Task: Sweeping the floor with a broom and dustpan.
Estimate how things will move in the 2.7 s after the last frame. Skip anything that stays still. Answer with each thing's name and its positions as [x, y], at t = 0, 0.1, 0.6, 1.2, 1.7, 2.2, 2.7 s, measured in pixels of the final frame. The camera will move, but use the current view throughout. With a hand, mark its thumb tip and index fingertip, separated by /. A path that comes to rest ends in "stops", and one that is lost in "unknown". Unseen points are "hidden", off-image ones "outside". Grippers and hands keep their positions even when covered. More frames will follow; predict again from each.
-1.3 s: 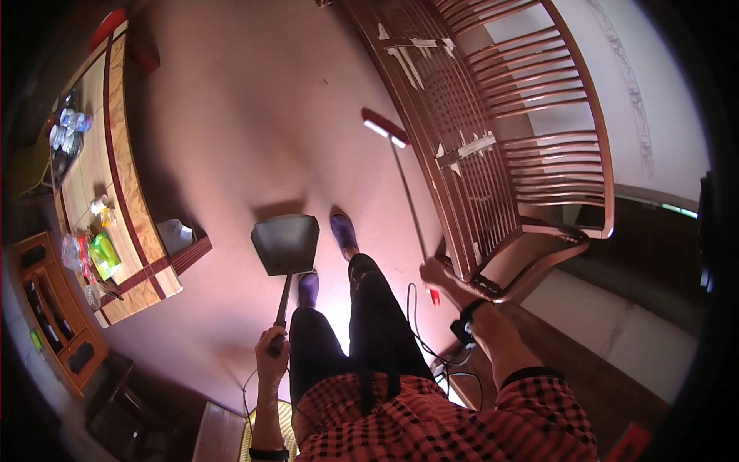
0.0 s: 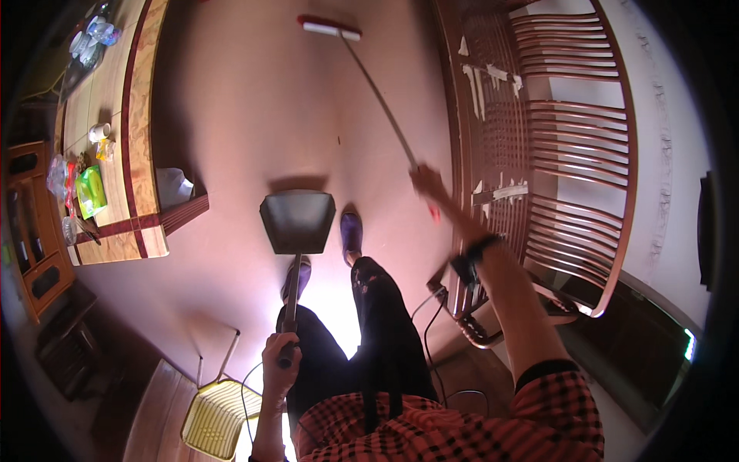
red and white long-handled broom: [379, 98] [372, 77] [383, 216] [382, 332] [436, 276] [367, 326] [358, 328]
gray long-handled dustpan: [298, 226] [301, 224] [285, 254] [296, 270] [352, 292] [353, 302] [353, 303]
left hand: [298, 351]/[296, 342] [300, 353]/[298, 344] [282, 357]/[282, 348] [255, 350]/[259, 342] [271, 366]/[275, 360] [269, 347]/[280, 343] [249, 335]/[258, 333]
right hand: [407, 173]/[414, 175] [387, 130]/[399, 133] [436, 302]/[442, 295] [386, 415]/[392, 413] [405, 318]/[413, 315] [330, 395]/[335, 393] [314, 394]/[308, 395]

